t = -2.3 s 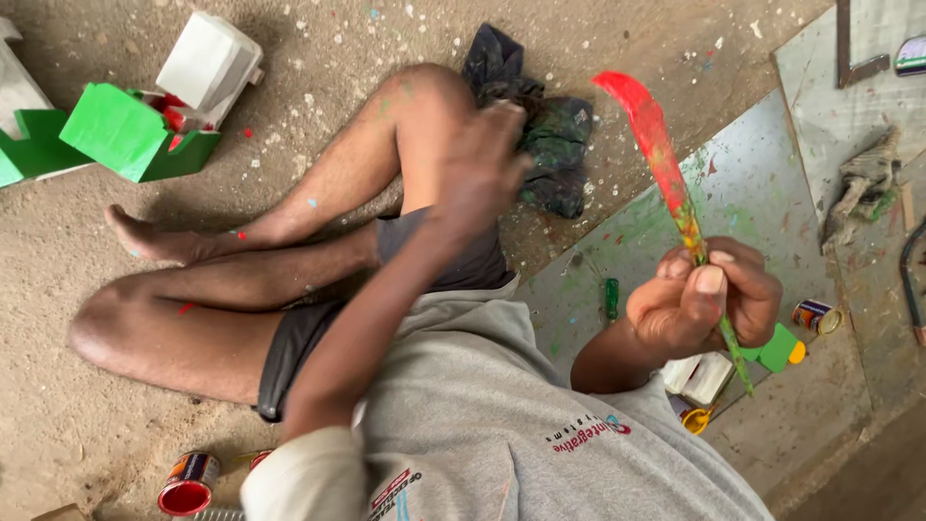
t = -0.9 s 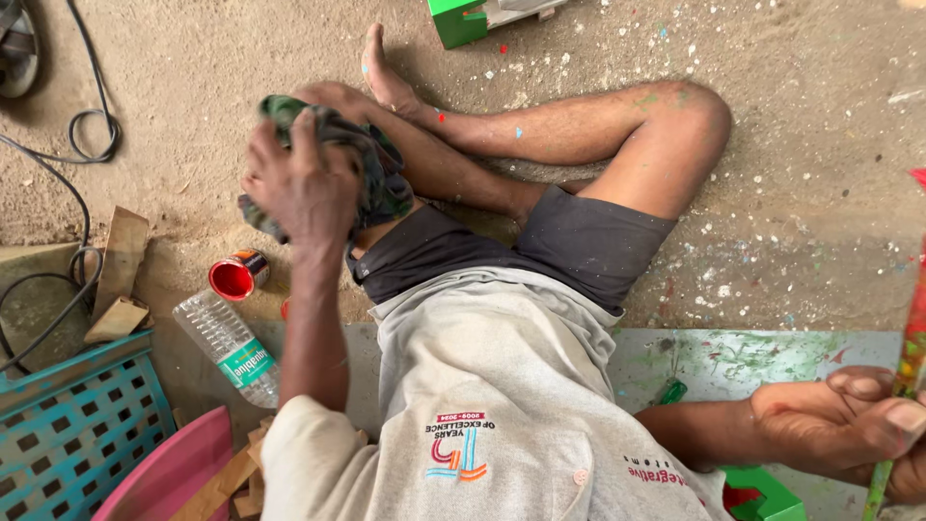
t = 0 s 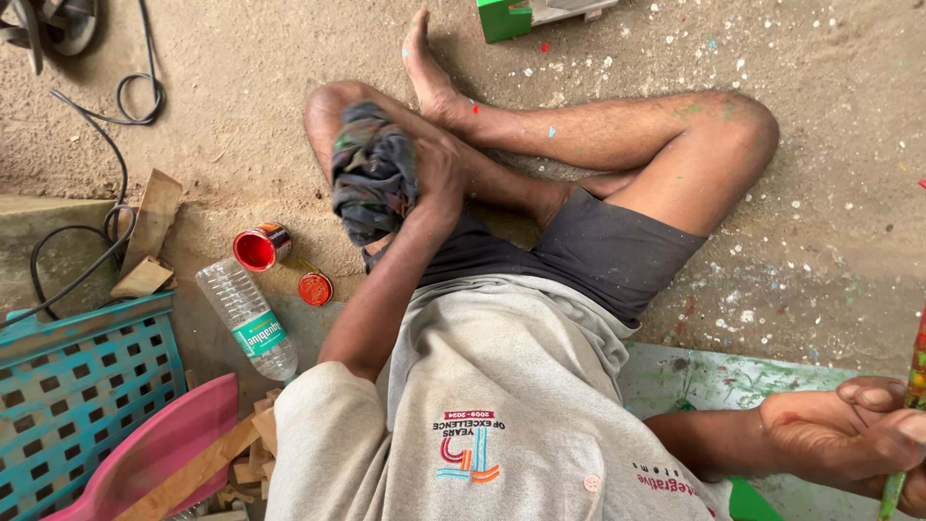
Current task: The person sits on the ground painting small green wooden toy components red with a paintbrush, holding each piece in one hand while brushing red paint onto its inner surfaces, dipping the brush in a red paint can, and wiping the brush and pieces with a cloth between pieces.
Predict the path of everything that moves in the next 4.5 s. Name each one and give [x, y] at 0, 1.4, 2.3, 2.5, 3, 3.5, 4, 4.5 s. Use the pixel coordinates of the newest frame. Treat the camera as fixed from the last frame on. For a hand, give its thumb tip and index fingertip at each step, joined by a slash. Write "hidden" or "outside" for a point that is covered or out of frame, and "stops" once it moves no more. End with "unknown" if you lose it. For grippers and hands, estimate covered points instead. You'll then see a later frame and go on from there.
green-handled paintbrush with red tip: [916, 379] [911, 371] [910, 398] [911, 401] [888, 381] [911, 375] outside [914, 316]
camouflage cloth rag: [372, 171] [389, 103] [411, 123] [413, 133] [278, 63] [277, 125] stops
green and white wooden toy truck: [532, 14] [532, 14] [532, 14] [532, 14] [532, 14] [532, 14] [532, 14] outside
left hand: [448, 153]/[436, 144] [473, 58]/[465, 25] [484, 111]/[479, 102] [483, 127]/[474, 121] outside/[276, 3] [449, 27]/outside outside outside
right hand: [923, 432]/[896, 438] outside/[911, 420] [925, 462]/[918, 447] outside/[925, 452] [908, 442]/[893, 434] outside outside outside

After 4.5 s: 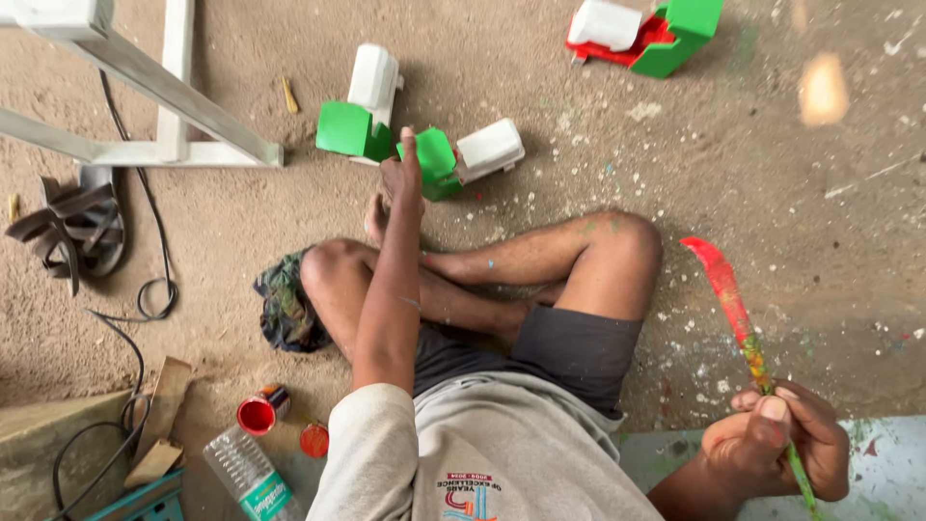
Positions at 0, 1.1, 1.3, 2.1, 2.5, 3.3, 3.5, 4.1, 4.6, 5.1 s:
green-handled paintbrush with red tip: [754, 362] [695, 361] [651, 354] [537, 361] [505, 356] [476, 348] [475, 348] [472, 331] [484, 325] [504, 314]
green and white wooden toy truck: [454, 158] [438, 146] [435, 147] [463, 213] [456, 222] [452, 231] [449, 234] [444, 236] stops
left hand: [415, 118]/[395, 152] [418, 160]/[360, 143] [404, 182]/[334, 151] [415, 274]/[324, 236] [413, 290]/[307, 254] [413, 311]/[307, 286] [409, 309]/[304, 285] [409, 307]/[303, 287] [400, 303]/[298, 281] [396, 304]/[303, 278]
right hand: [783, 408]/[784, 400] [706, 401]/[721, 378] [661, 384]/[676, 367] [542, 377]/[554, 365] [506, 360]/[514, 349] [481, 355]/[485, 345] [479, 356]/[483, 347] [474, 339]/[482, 329] [486, 336]/[498, 326] [513, 324]/[516, 312]

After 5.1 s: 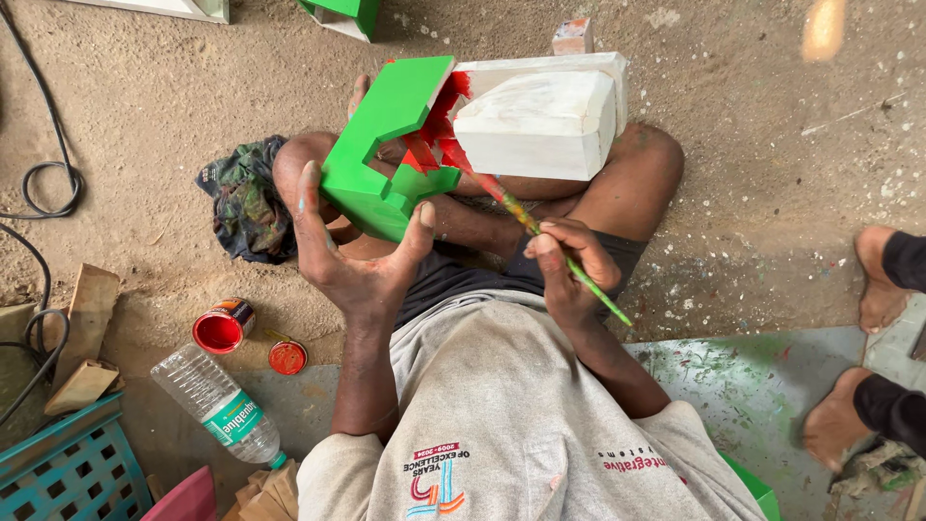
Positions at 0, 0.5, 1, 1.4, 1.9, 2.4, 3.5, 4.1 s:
green-handled paintbrush with red tip: [532, 227] [551, 223] [547, 222] [540, 230] [549, 232] [544, 257] [516, 260] [523, 276]
green and white wooden toy truck: [460, 135] [458, 138] [462, 139] [464, 138] [471, 140] [471, 138] [474, 144] [471, 151]
left hand: [425, 207]/[310, 166] [414, 206]/[312, 165] [415, 204]/[317, 161] [415, 203]/[318, 159] [429, 203]/[325, 156] [436, 200]/[332, 154] [398, 205]/[347, 138] [417, 232]/[339, 196]
right hand: [542, 238]/[545, 226] [560, 229]/[555, 220] [565, 231]/[561, 220] [557, 241]/[552, 226] [568, 238]/[566, 228] [551, 267]/[559, 254] [510, 263]/[518, 251] [514, 270]/[524, 258]

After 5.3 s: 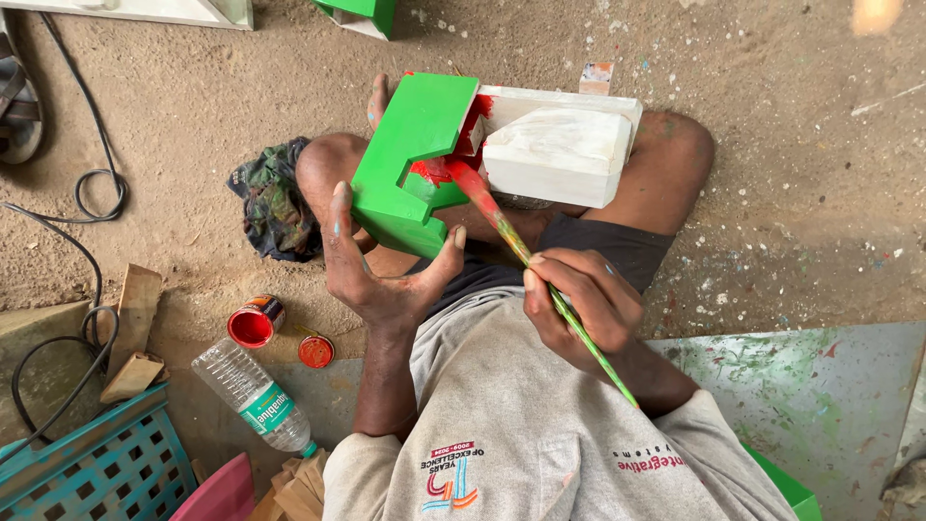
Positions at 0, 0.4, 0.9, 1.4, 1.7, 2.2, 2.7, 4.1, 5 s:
left hand: [457, 232]/[341, 188] [447, 237]/[353, 193] [452, 240]/[354, 200] [467, 232]/[355, 187] [462, 230]/[350, 187] [463, 228]/[353, 181] [456, 225]/[349, 182] [471, 212]/[358, 173] [469, 211]/[364, 170]
right hand: [530, 269]/[540, 256] [530, 266]/[543, 252] [521, 257]/[532, 242] [526, 257]/[538, 246] [524, 262]/[533, 252] [528, 263]/[538, 253] [530, 269]/[537, 260] [514, 270]/[514, 256] [521, 267]/[522, 253]

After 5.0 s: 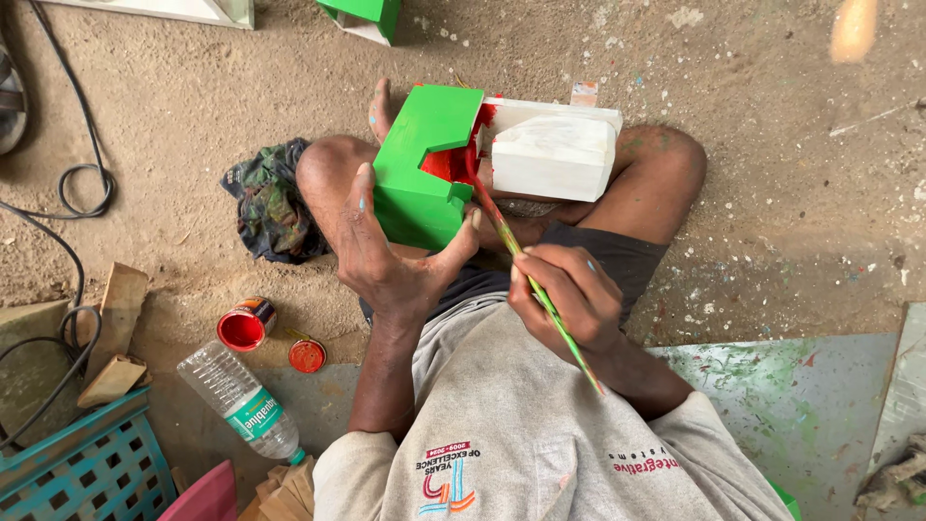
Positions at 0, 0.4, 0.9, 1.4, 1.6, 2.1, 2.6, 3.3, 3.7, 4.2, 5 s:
green-handled paintbrush with red tip: [530, 276] [532, 276] [543, 273] [536, 279] [537, 267] [536, 295] [623, 330] [637, 290] [642, 251] [645, 193] [771, 82]
green and white wooden toy truck: [485, 156] [484, 158] [484, 158] [485, 159] [486, 159] [469, 146] [435, 132] [440, 131] [441, 121] [384, 102] [369, 86]
left hand: [471, 213]/[370, 168] [470, 216]/[369, 170] [465, 215]/[363, 170] [468, 216]/[365, 169] [469, 215]/[367, 168] [437, 195]/[339, 155] [371, 187]/[332, 159] [384, 203]/[390, 190] [385, 200]/[394, 191] [343, 203]/[350, 195] [325, 163]/[243, 136]
right hand: [522, 269]/[524, 255] [524, 268]/[526, 257] [533, 268]/[539, 257] [526, 272]/[535, 260] [530, 266]/[536, 256] [534, 303]/[541, 294] [629, 351]/[645, 333] [646, 308]/[658, 289] [665, 269]/[663, 250] [695, 201]/[665, 190] [855, 173]/[789, 119]

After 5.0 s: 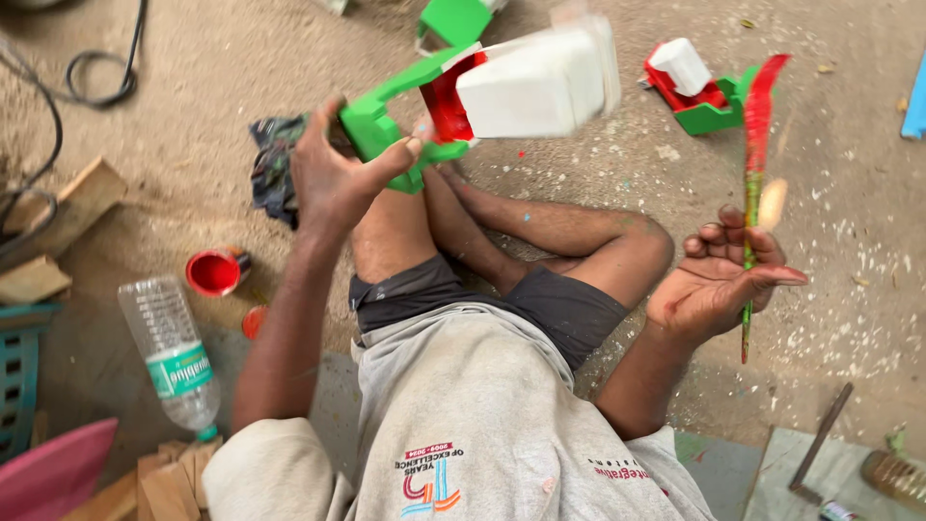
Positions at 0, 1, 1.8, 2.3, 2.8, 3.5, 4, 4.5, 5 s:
green-handled paintbrush with red tip: [752, 205] [649, 167] [636, 205] [522, 139] [274, 172] [231, 210] stops
camouflage cloth rag: [276, 171] [276, 171] [276, 171] [276, 171] [276, 171] [276, 171] [307, 167] [377, 79] [653, 226]
green and white wooden toy truck: [470, 98] [657, 141] [491, 76] [199, 120] outside outside [11, 259] [133, 138] [331, 101]
left hand: [411, 142]/[339, 93] [579, 157]/[557, 176] [425, 109]/[417, 115] [96, 200]/[126, 187] outside outside [2, 373]/[41, 341] [101, 244]/[146, 221] [284, 202]/[319, 200]
right hand: [796, 281]/[757, 235] [572, 182]/[588, 181] [569, 221]/[604, 213] [518, 201]/[502, 154] [332, 160]/[322, 144] [261, 173]/[235, 186] [321, 172]/[318, 149] [484, 90]/[479, 62] [654, 219]/[678, 189]

